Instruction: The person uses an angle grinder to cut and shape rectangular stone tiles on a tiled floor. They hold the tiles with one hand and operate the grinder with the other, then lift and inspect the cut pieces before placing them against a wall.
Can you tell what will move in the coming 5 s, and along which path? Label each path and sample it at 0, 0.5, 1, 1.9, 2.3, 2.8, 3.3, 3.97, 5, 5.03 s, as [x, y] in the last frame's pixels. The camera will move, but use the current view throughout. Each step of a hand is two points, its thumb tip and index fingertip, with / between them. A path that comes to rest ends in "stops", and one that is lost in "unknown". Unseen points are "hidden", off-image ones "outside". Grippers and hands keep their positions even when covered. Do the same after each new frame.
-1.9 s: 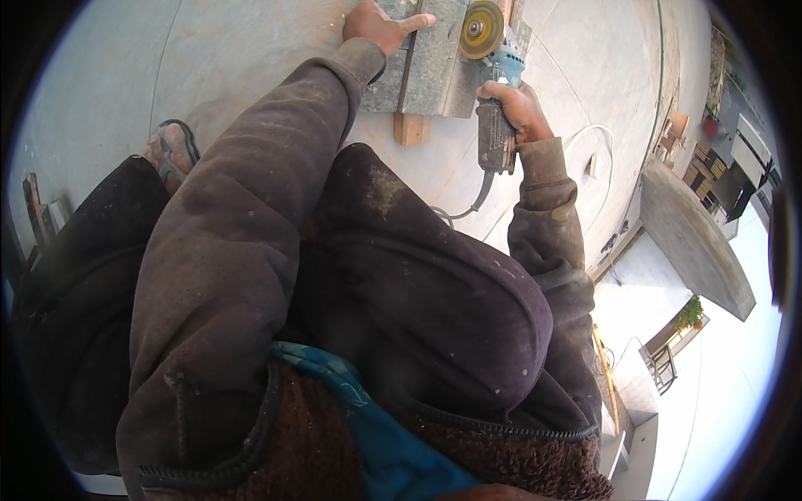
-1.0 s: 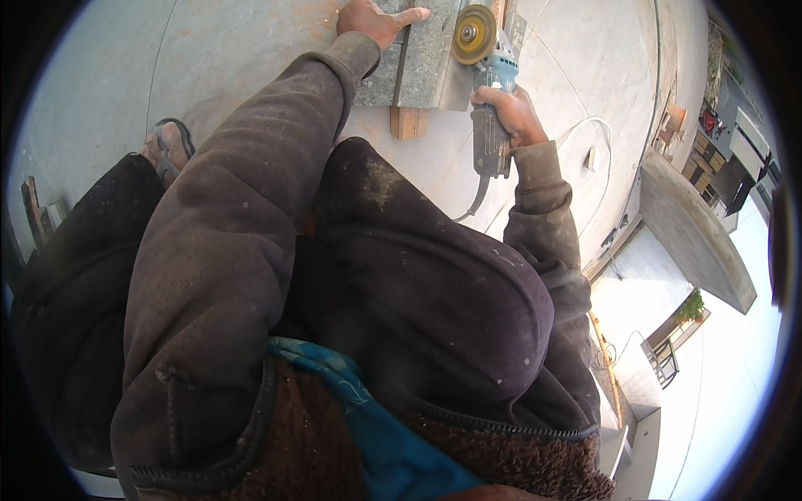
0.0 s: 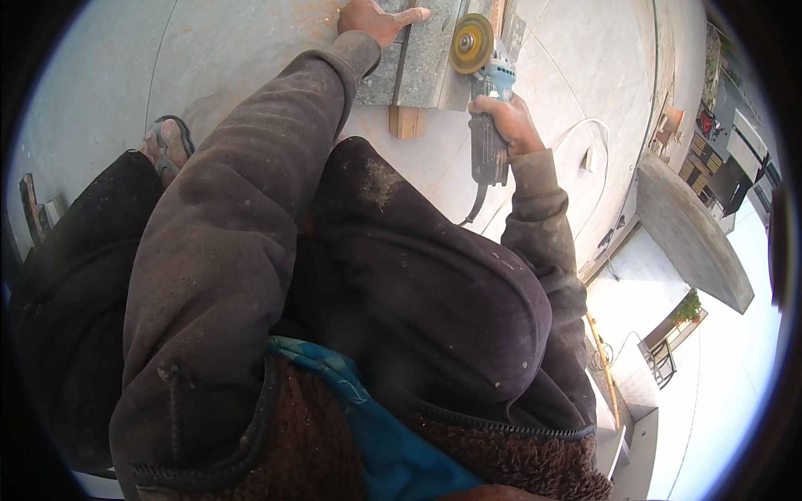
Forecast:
angle grinder with yellow disc: [491, 90] [490, 91] [489, 103] [486, 113] [481, 125] [480, 123] [475, 124] [477, 129] [473, 135] [472, 137]
left hand: [381, 38]/[383, 22] [383, 40]/[385, 23] [388, 41]/[389, 18] [392, 32]/[390, 13] [389, 28]/[388, 3] [389, 26]/[389, 2] [365, 23]/[362, 4] [383, 25]/[385, 3] stops
right hand: [476, 103]/[478, 102] [475, 104]/[476, 102] [474, 117]/[476, 113] [470, 127]/[473, 122] [466, 140]/[468, 134] [465, 138]/[467, 131] [460, 141]/[464, 134] [461, 144]/[464, 137] [457, 151]/[461, 143] [457, 152]/[461, 145]

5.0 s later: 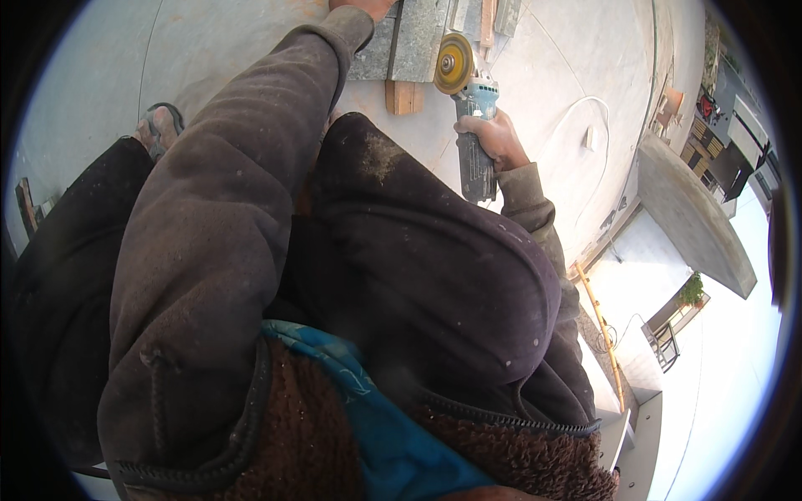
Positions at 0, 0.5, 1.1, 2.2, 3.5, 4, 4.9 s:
angle grinder with yellow disc: [475, 108] [477, 110] [478, 111] [489, 135] [492, 145] [469, 146] [463, 153]
grey mesh-backed stone tile: [407, 24] [410, 21] [410, 20] [417, 3] outside outside outside
left hand: [381, 2]/outside [381, 5]/outside [385, 10]/outside outside outside outside outside
right hand: [460, 123]/[464, 116] [462, 125]/[466, 118] [462, 127]/[467, 120] [474, 155]/[476, 139] [477, 152]/[479, 138] [456, 151]/[459, 138] [452, 156]/[451, 147]

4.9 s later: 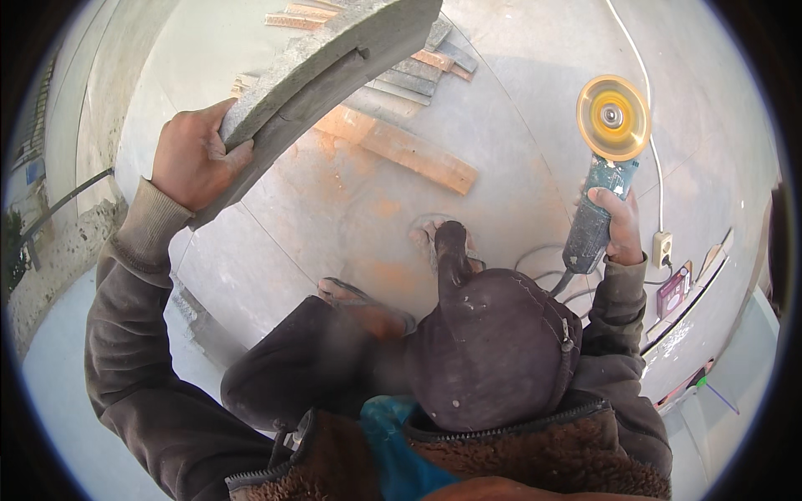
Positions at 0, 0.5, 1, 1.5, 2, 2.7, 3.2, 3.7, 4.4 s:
angle grinder with yellow disc: [606, 173] [610, 178] [616, 181] [618, 184] [617, 180] [595, 197] [569, 184] [547, 165] [587, 212]
grey mesh-backed stone tile: [313, 81] [326, 111] [336, 135] [346, 138] [354, 132] [355, 122] [337, 119] [361, 123] [349, 140]
left hand: [243, 148]/[242, 116] [267, 124]/[294, 102] [285, 156]/[305, 143] [311, 160]/[281, 143] [290, 165]/[283, 165] [306, 138]/[305, 156] [306, 134]/[300, 131] [303, 130]/[297, 128] [265, 162]/[276, 125]
right hand: [594, 191]/[591, 174] [596, 199]/[593, 179] [602, 203]/[599, 183] [604, 205]/[602, 186] [602, 205]/[599, 179] [576, 234]/[582, 196] [554, 225]/[560, 170] [539, 214]/[545, 151] [571, 262]/[581, 193]

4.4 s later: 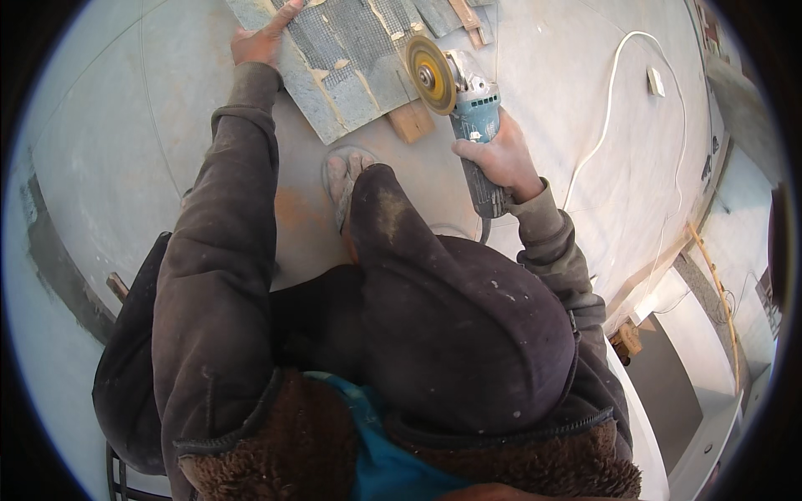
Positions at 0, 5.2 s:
angle grinder with yellow disc: [474, 120] [500, 78]
right hand: [462, 145]/[468, 116] [480, 106]/[481, 80]

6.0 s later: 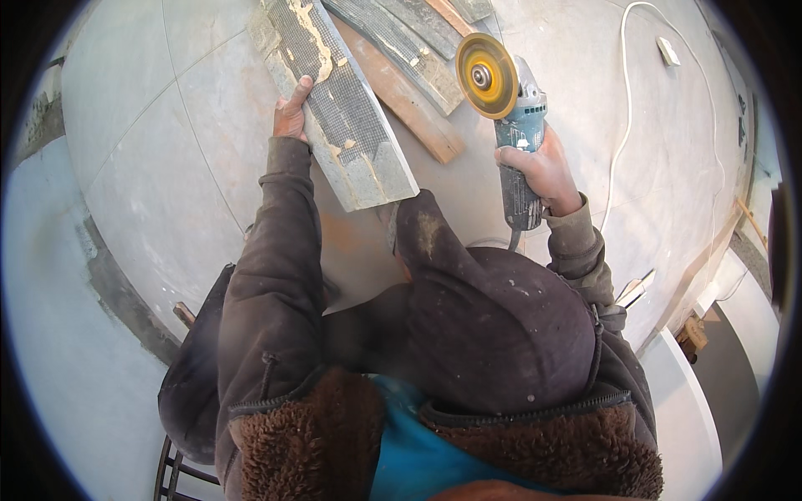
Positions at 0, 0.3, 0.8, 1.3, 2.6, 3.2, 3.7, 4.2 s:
angle grinder with yellow disc: [516, 129] [471, 74] [365, 2] [360, 3] [471, 54] [411, 38] stops
grey mesh-backed stone tile: [336, 98] [322, 77] [293, 78] [286, 83] [269, 109] [292, 103] [297, 103] [302, 101]
left hand: [311, 83]/[312, 77] [305, 80]/[296, 71] [302, 82]/[292, 76] [306, 80]/[297, 75] [238, 88]/[263, 76] [257, 79]/[282, 67] [266, 78]/[289, 68] [270, 78]/[293, 69]
right hand: [502, 156]/[505, 131] [456, 97]/[456, 65] [356, 30]/[365, 5] [352, 30]/[365, 5] [451, 82]/[463, 53] [440, 62]/[433, 6] [433, 55]/[426, 10] [440, 55]/[431, 9]

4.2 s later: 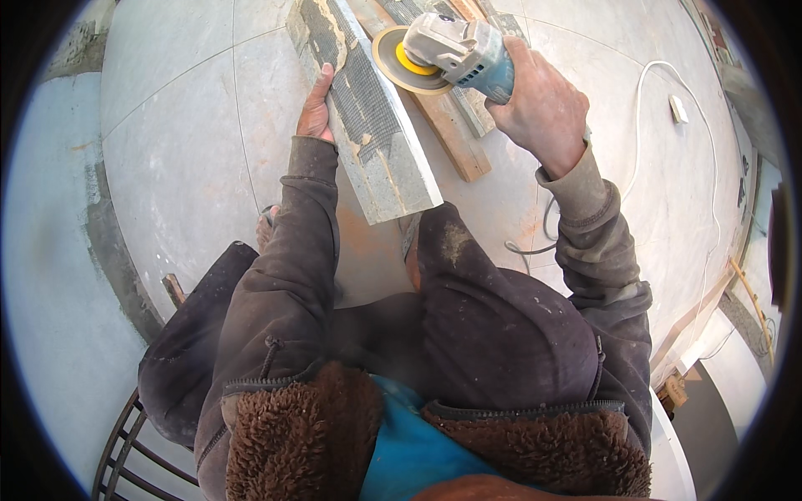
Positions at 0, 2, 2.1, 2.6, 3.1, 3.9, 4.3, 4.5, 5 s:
angle grinder with yellow disc: [476, 65] [570, 165] [567, 168] [571, 159] [568, 143] [555, 133] [556, 137] [558, 139] [531, 149]
grey mesh-backed stone tile: [362, 103] [379, 65] [384, 63] [399, 59] [422, 64] [422, 64] [422, 64] [422, 64] [408, 49]
left hand: [327, 70]/[347, 66] [374, 46]/[358, 38] [384, 47]/[367, 41] [394, 37]/[365, 41] [448, 102]/[416, 58] [499, 199]/[484, 148] [531, 204]/[516, 160] [516, 168]/[497, 113] [436, 64]/[348, 28]
right hand: [501, 90]/[505, 45] [546, 177]/[558, 160] [545, 179]/[553, 164] [557, 167]/[550, 156] [557, 145]/[543, 136] [548, 129]/[534, 122] [527, 142]/[546, 137] [533, 149]/[557, 143] [514, 165]/[539, 152]

